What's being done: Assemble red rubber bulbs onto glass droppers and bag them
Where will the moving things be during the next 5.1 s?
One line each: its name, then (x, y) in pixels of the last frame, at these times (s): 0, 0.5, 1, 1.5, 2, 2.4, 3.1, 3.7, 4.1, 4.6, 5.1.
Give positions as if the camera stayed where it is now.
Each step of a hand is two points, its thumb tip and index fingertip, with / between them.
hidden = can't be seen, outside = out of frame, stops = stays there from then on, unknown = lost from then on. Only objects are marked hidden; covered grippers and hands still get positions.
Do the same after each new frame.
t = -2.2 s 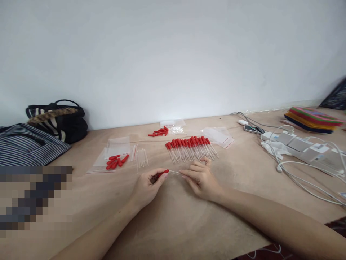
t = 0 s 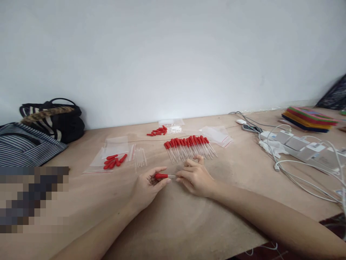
red rubber bulb: (161, 176) (184, 148) hidden hidden hidden hidden hidden hidden hidden hidden hidden
red rubber bulb: (123, 158) (123, 158) (122, 160) (122, 159) (149, 167) (164, 178) (162, 175) (162, 180) (162, 183) (160, 176) (187, 147)
glass dropper tube: hidden hidden hidden hidden (160, 153) (182, 173) (176, 175) (178, 178) (177, 180) (176, 175) (193, 153)
left hand: (169, 180)/(167, 169) (129, 163)/(126, 158) (128, 162)/(122, 160) (125, 158)/(121, 158) (150, 169)/(151, 167) (166, 179)/(169, 178) (166, 175)/(167, 175) (169, 182)/(170, 180) (171, 183)/(170, 183) (170, 182)/(168, 171) (145, 168)/(144, 166)
right hand: (179, 178)/(177, 179) (182, 148)/(183, 152) (172, 148)/(174, 147) (141, 158)/(145, 157) (163, 157)/(164, 160) (189, 175)/(189, 176) (183, 179)/(175, 176) (190, 179)/(173, 177) (185, 179)/(172, 178) (179, 175)/(175, 176) (191, 152)/(190, 156)

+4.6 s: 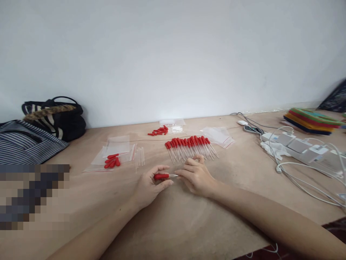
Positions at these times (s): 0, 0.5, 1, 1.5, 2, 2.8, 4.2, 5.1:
red rubber bulb: (161, 176) (188, 147) (189, 144) hidden hidden hidden hidden hidden
glass dropper tube: (176, 176) (193, 154) hidden hidden hidden hidden hidden hidden
red rubber bulb: hidden hidden hidden (117, 160) (124, 158) (159, 179) (162, 180) (161, 182)
glass dropper tube: hidden hidden hidden hidden (143, 153) (183, 174) (176, 178) (176, 181)
left hand: (171, 182)/(169, 171) (146, 167)/(144, 165) (120, 158)/(116, 157) (122, 161)/(116, 165) (127, 157)/(125, 160) (161, 180)/(165, 180) (167, 182)/(168, 180) (169, 184)/(168, 181)
right hand: (179, 176)/(176, 176) (192, 152)/(191, 156) (187, 145)/(189, 146) (141, 155)/(147, 156) (143, 154)/(148, 154) (189, 175)/(192, 174) (184, 179)/(176, 181) (182, 181)/(175, 184)

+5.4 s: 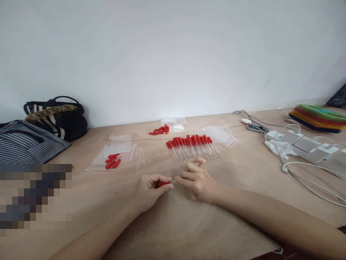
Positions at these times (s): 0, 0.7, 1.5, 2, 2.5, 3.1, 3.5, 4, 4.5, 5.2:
red rubber bulb: (163, 183) (161, 178) (204, 142) (205, 144) hidden hidden hidden hidden hidden hidden
glass dropper tube: (177, 181) (176, 175) (210, 151) hidden hidden hidden hidden hidden hidden hidden
red rubber bulb: hidden hidden hidden hidden (115, 163) (117, 156) (143, 166) (161, 177) stops
glass dropper tube: hidden hidden hidden hidden hidden (143, 154) (154, 157) (186, 175) (179, 169) (176, 177)
left hand: (172, 186)/(172, 184) (169, 181)/(168, 179) (140, 163)/(137, 158) (119, 159)/(116, 159) (119, 161)/(116, 163) (119, 156)/(117, 158) (144, 167)/(145, 168) (163, 179)/(167, 174) (165, 176)/(166, 176) (169, 177)/(167, 176)
right hand: (185, 182)/(178, 185) (181, 176)/(179, 178) (205, 145)/(203, 147) (201, 146)/(202, 145) (176, 160)/(174, 161) (145, 159)/(148, 159) (162, 160)/(164, 161) (191, 177)/(192, 172) (183, 170)/(182, 171) (182, 180)/(176, 179)

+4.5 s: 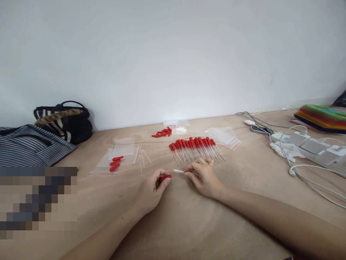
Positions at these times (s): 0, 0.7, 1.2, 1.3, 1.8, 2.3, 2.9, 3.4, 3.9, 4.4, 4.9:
red rubber bulb: (165, 177) (166, 178) (168, 183) (168, 184) (166, 180) (158, 158) (167, 150) stops
glass dropper tube: (183, 172) (180, 179) (183, 182) (182, 182) (179, 181) (168, 171) (173, 160) stops
red rubber bulb: (117, 158) (117, 158) (117, 158) (117, 158) (117, 158) (117, 158) (117, 158) (117, 157) (114, 151) (143, 162) (170, 178)
glass dropper tube: hidden hidden hidden hidden hidden hidden hidden hidden (146, 156) (162, 165) (184, 180)
left hand: (169, 178)/(169, 178) (172, 180)/(171, 178) (174, 186)/(175, 183) (174, 186)/(175, 184) (176, 184)/(171, 170) (167, 160)/(159, 153) (165, 146)/(160, 143) (118, 158)/(116, 158) (115, 153)/(111, 152) (143, 164)/(143, 161) (170, 180)/(175, 175)
right hand: (187, 173)/(186, 174) (186, 183)/(179, 181) (190, 182)/(181, 184) (189, 183)/(179, 184) (182, 181)/(176, 181) (186, 174)/(186, 171) (193, 171)/(193, 172) (172, 171)/(173, 174) (150, 159)/(152, 158) (175, 164)/(175, 165) (190, 181)/(194, 173)

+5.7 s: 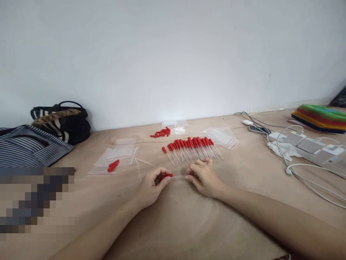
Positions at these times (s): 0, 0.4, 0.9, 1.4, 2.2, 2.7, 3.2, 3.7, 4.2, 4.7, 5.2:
red rubber bulb: (167, 176) (165, 174) (164, 176) (166, 181) (163, 177) (164, 177) (163, 177) (167, 149) hidden hidden hidden
glass dropper tube: (182, 177) (180, 172) (179, 175) (181, 179) (179, 176) (181, 175) (180, 178) (174, 159) hidden hidden hidden
red rubber bulb: (114, 166) (114, 166) (114, 166) (114, 166) (114, 166) (114, 166) (114, 166) (115, 164) (115, 163) (126, 160) (164, 176)
glass dropper tube: (145, 162) (145, 162) (145, 162) (145, 162) (145, 162) (145, 162) (145, 162) (145, 162) (145, 162) (146, 157) (187, 171)
left hand: (170, 177)/(171, 176) (169, 176)/(170, 174) (171, 178)/(170, 175) (174, 182)/(173, 181) (171, 180)/(171, 177) (171, 187)/(171, 174) (167, 180)/(168, 171) unknown
right hand: (188, 175)/(189, 178) (188, 173)/(181, 172) (189, 178)/(178, 177) (190, 178)/(177, 178) (187, 178)/(181, 177) (189, 174)/(184, 175) (186, 176)/(186, 179) (174, 159)/(177, 164) (161, 161)/(163, 162) (153, 157)/(153, 157) (194, 172)/(188, 173)

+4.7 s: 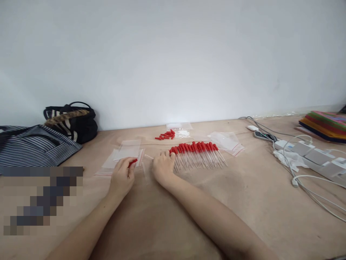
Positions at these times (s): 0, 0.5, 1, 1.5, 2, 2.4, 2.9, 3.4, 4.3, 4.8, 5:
red rubber bulb: (132, 162) (170, 179) (170, 180) (171, 183) (172, 187) (172, 186) (170, 184) (171, 184) (177, 151) hidden hidden
glass dropper tube: (152, 159) (192, 177) (184, 181) (184, 186) (185, 187) (185, 185) (184, 183) (185, 182) hidden hidden hidden
red rubber bulb: (120, 165) (120, 165) (120, 165) (120, 165) (120, 165) (120, 165) (120, 165) (120, 165) (120, 164) (119, 164) (135, 164)
glass dropper tube: (144, 171) (144, 171) (144, 171) (144, 171) (144, 171) (144, 171) (144, 171) (144, 171) (144, 171) (144, 167) (156, 167)
left hand: (134, 163)/(138, 160) (174, 182)/(175, 180) (174, 183)/(176, 181) (174, 186)/(176, 181) (177, 189)/(178, 183) (176, 189)/(177, 183) (177, 186)/(176, 178) (178, 192)/(176, 177) (128, 165)/(125, 162) (122, 162)/(121, 162) (139, 165)/(140, 165)
right hand: (158, 159)/(158, 159) (199, 177)/(193, 178) (188, 184)/(185, 184) (190, 187)/(185, 188) (193, 187)/(185, 187) (190, 186)/(184, 187) (186, 183)/(182, 184) (186, 182)/(184, 182) (176, 156)/(178, 156) (147, 171)/(149, 169) (165, 170)/(164, 168)

